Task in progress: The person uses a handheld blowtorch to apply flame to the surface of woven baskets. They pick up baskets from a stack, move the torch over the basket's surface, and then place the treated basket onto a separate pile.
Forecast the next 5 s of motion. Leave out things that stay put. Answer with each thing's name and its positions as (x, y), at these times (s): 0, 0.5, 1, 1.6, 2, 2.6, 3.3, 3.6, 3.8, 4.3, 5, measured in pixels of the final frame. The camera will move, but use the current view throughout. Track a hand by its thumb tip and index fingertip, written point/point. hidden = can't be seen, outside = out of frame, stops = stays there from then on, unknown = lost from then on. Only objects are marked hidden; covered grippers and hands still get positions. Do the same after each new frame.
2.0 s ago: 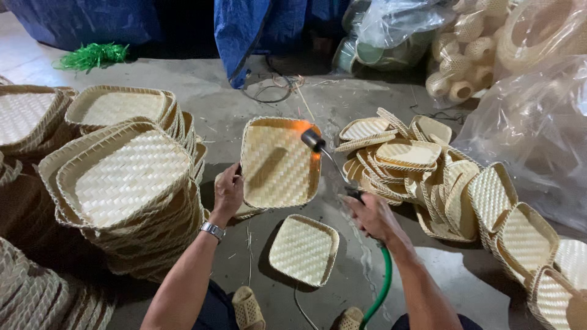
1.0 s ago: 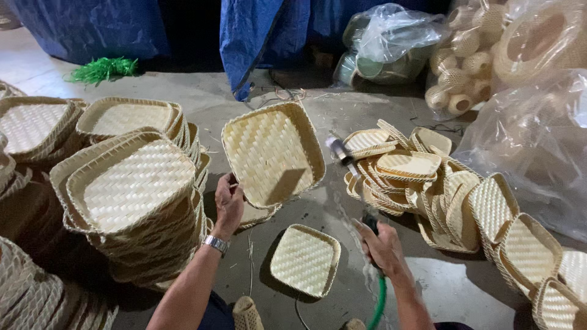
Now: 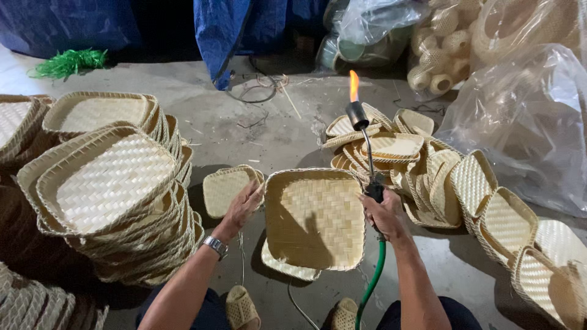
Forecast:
blowtorch with green hose: (370, 160) (356, 165) (307, 205) (297, 229) (312, 210) (319, 197) (307, 176) (324, 188) (365, 176) (411, 181) (389, 189)
square woven bamboo basket: (315, 219) (287, 209) (258, 177) (233, 159) (234, 158) (240, 166) (252, 181) (258, 195) (271, 226) (291, 274) (279, 220)
left hand: (260, 190)/(256, 178) (238, 179)/(240, 179) (204, 173)/(211, 171) (178, 170)/(186, 167) (180, 169)/(187, 166) (189, 169)/(192, 167) (204, 172)/(208, 171) (210, 176)/(208, 162) (230, 187)/(239, 181) (277, 245)/(273, 240) (267, 201)/(261, 212)
right hand: (360, 198)/(367, 201) (357, 196)/(358, 207) (325, 231)/(335, 243) (314, 252)/(322, 263) (322, 236)/(336, 244) (330, 222)/(345, 232) (317, 203)/(332, 216) (340, 216)/(344, 231) (372, 206)/(376, 221) (408, 208)/(410, 227) (387, 223)/(390, 233)

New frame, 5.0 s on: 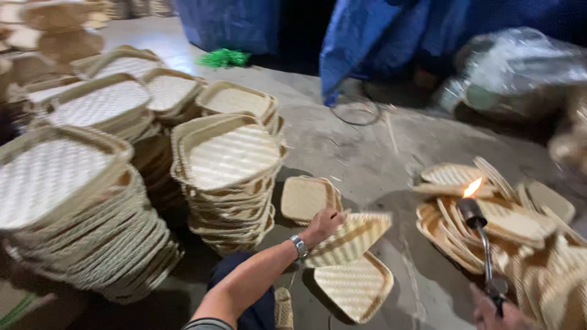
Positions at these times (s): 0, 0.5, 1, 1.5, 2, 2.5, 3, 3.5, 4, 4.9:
blowtorch with green hose: (488, 261) (404, 237) (421, 214) (427, 226) (398, 215) (379, 235) (402, 258) (464, 219) (417, 260) (473, 244)
square woven bamboo basket: (349, 238) (341, 192) (341, 186) (338, 173) (352, 178) (346, 168) (340, 159) (345, 160) (345, 155) (348, 177)
left hand: (344, 216)/(334, 223) (322, 191)/(322, 180) (305, 171)/(306, 175) (286, 161)/(294, 158) (308, 169)/(310, 169) (300, 165)/(305, 160) (289, 160)/(296, 153) (290, 155)/(300, 150) (286, 154)/(296, 149) (293, 157)/(301, 153)
right hand: (471, 297)/(471, 311) (419, 269)/(419, 273) (428, 250)/(426, 264) (439, 263)/(444, 286) (408, 253)/(406, 267) (392, 270)/(397, 286) (417, 293)/(416, 305) (480, 259)/(477, 274) (442, 296)/(454, 320) (489, 279)/(494, 311)

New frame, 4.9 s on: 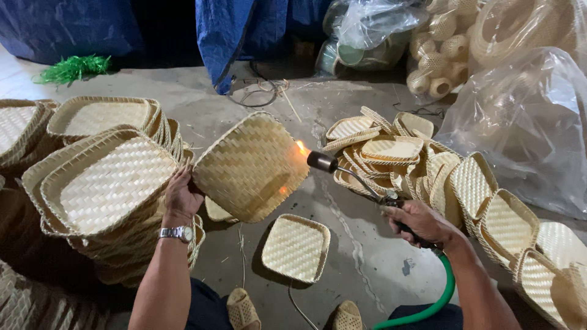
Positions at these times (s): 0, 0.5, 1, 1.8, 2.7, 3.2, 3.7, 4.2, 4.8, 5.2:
blowtorch with green hose: (367, 186) (345, 180) (304, 223) (389, 196) (375, 192) (368, 198) (343, 213) (336, 210) (343, 194) (337, 180)
square woven bamboo basket: (251, 167) (268, 189) (253, 182) (224, 171) (217, 197) stops
square woven bamboo basket: (296, 248) (296, 248) (296, 248) (296, 248) (297, 248) (290, 210) (271, 149) (262, 147) (261, 168) (265, 173)
left hand: (187, 167)/(194, 160) (216, 171)/(221, 170) (217, 169)/(223, 168) (270, 211)/(270, 213) (268, 258)/(258, 260) (265, 233)/(260, 232) (245, 183)/(242, 183) (221, 176)/(216, 175) (221, 187)/(216, 183) (225, 186)/(220, 182)
right hand: (385, 209)/(396, 232) (366, 203)/(377, 221) (332, 241)/(338, 249) (397, 221)/(406, 237) (381, 215)/(393, 232) (374, 218)/(387, 231) (359, 236)/(370, 245) (351, 234)/(364, 246) (354, 217)/(368, 231) (347, 203)/(351, 210)

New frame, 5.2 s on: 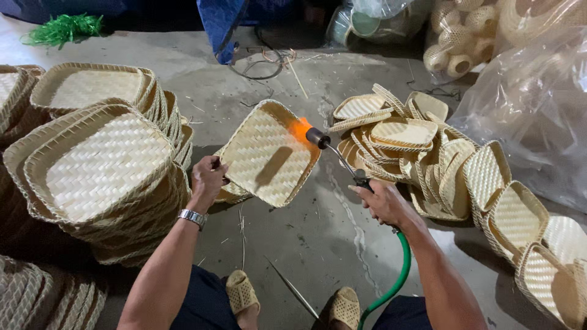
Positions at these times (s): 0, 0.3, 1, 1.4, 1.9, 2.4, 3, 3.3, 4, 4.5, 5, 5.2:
blowtorch with green hose: (347, 164) (327, 153) (336, 185) (298, 173) (372, 148) (369, 159) (361, 165) (306, 203) (315, 196) (311, 193) (327, 182) (329, 179)
square woven bamboo basket: (271, 153) (274, 158) (264, 140) (277, 141) (299, 140) (322, 200) (298, 200) (267, 148) (246, 137) (249, 137) stops
left hand: (228, 165)/(223, 160) (229, 167)/(226, 162) (224, 164)/(219, 161) (240, 171)/(234, 165) (263, 186)/(263, 177) (270, 181)/(255, 155) (248, 174)/(251, 176) (220, 155)/(220, 153) (202, 151)/(199, 149) stops
right hand: (357, 189)/(360, 196) (334, 177)/(346, 189) (350, 205)/(359, 219) (314, 202)/(319, 208) (353, 180)/(361, 188) (366, 204)/(375, 207) (366, 199)/(369, 213) (328, 229)/(333, 242) (330, 220)/(343, 230) (322, 218)/(332, 228) (341, 205)/(354, 221) (341, 201)/(353, 216)

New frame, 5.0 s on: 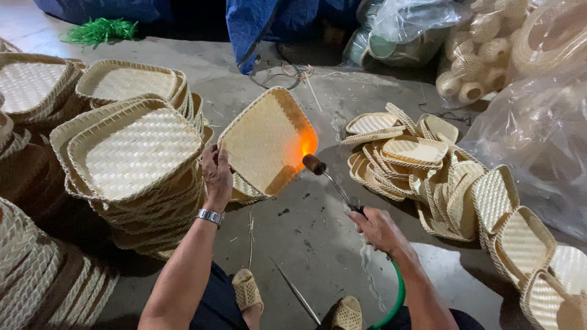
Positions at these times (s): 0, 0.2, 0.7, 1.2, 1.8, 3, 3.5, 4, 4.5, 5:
blowtorch with green hose: (338, 189) (340, 185) (335, 160) (318, 192) (314, 183) (369, 198) (335, 204) (361, 190) (357, 191) (318, 197)
square woven bamboo basket: (268, 141) (269, 143) (276, 154) (275, 153) (289, 176) (276, 192) (274, 183) (273, 169) (277, 158) (281, 161)
left hand: (223, 149)/(220, 146) (224, 150)/(222, 147) (231, 154)/(229, 149) (228, 150)/(229, 146) (244, 157)/(238, 138) (262, 174)/(259, 180) (243, 163)/(247, 172) (223, 156)/(228, 150) (219, 152)/(224, 152) (240, 156)/(245, 153)
right hand: (351, 212)/(362, 228) (351, 208)/(361, 224) (343, 185)/(348, 199) (336, 219)/(341, 222) (333, 208)/(339, 218) (381, 224)/(385, 242) (356, 229)/(357, 238) (378, 217)/(385, 236) (374, 220)/(379, 238) (338, 221)/(348, 236)

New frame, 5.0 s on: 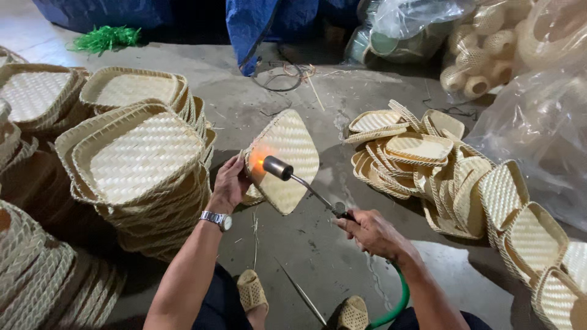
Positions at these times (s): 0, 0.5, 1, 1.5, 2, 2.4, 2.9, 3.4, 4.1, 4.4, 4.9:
blowtorch with green hose: (318, 196) (327, 211) (347, 205) (375, 191) (341, 194) (395, 178) (402, 194) (358, 185) (318, 186) (316, 193) (321, 196)
square woven bamboo basket: (282, 161) (265, 143) (266, 141) (273, 147) (289, 168) (280, 170) (245, 162) (245, 169) stops
left hand: (241, 157)/(246, 154) (216, 153)/(220, 151) (208, 152)/(215, 144) (212, 149)/(220, 138) (242, 155)/(250, 154) (278, 187)/(279, 187) (282, 200)/(273, 179) (337, 211)/(348, 218) (327, 212)/(326, 214) (326, 216)/(326, 218) (331, 220)/(330, 224)
right hand: (339, 220)/(349, 235) (350, 235)/(358, 247) (370, 227)/(382, 245) (396, 214)/(402, 234) (370, 213)/(369, 220) (408, 209)/(410, 226) (411, 220)/(418, 239) (362, 213)/(361, 210) (439, 310)/(442, 300) (411, 315)/(413, 310) (377, 275)/(378, 265)

